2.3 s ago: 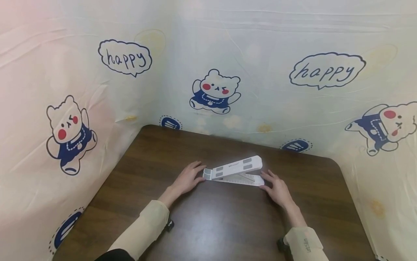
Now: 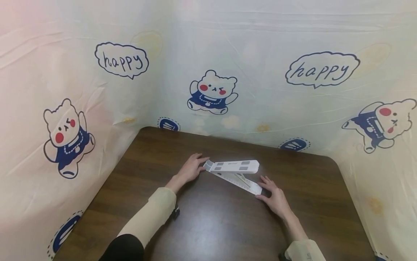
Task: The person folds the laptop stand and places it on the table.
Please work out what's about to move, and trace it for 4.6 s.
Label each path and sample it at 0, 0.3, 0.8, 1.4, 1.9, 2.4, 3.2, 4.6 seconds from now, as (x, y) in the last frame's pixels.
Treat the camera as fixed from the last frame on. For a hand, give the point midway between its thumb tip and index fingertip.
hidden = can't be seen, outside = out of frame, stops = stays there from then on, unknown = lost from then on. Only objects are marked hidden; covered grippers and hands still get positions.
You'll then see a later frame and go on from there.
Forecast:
left hand: (201, 163) (201, 162) (202, 160) (204, 157) (203, 156) (202, 168) (210, 175) (221, 191)
right hand: (251, 190) (250, 192) (248, 194) (246, 195) (244, 196) (251, 190) (248, 193) (236, 198)

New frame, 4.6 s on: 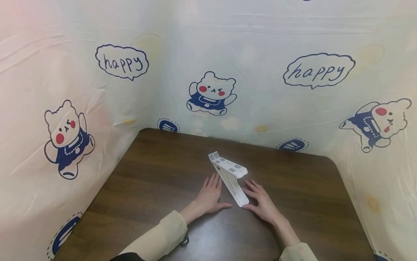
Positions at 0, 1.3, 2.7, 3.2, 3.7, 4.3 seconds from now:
left hand: (220, 192) (219, 194) (213, 175) (222, 168) (224, 169) (225, 165)
right hand: (236, 198) (228, 202) (236, 184) (234, 171) (230, 170) (231, 167)

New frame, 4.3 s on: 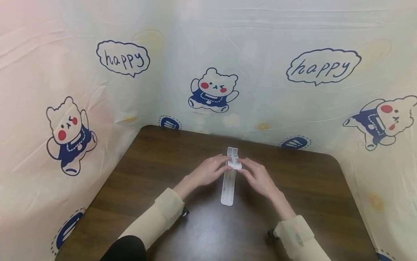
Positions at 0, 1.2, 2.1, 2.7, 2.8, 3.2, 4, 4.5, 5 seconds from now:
left hand: (227, 163) (229, 152) (229, 145) (230, 140) (230, 139) (230, 136) (230, 136) (221, 150) (224, 161)
right hand: (232, 165) (234, 154) (238, 151) (239, 147) (238, 145) (239, 142) (237, 141) (237, 156) (232, 164)

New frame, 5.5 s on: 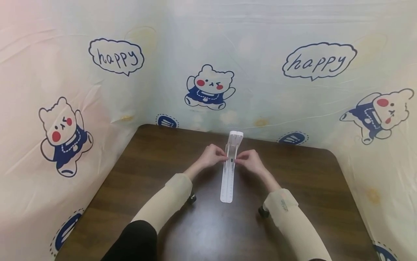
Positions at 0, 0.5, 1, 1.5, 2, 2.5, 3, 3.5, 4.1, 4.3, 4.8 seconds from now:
left hand: (222, 158) (221, 153) (219, 150) (221, 136) (224, 135) (226, 138) (226, 149) (223, 157) (221, 170) (219, 174) (217, 181)
right hand: (229, 160) (230, 155) (232, 150) (240, 138) (235, 135) (232, 138) (232, 150) (230, 160) (227, 173) (226, 177) (224, 183)

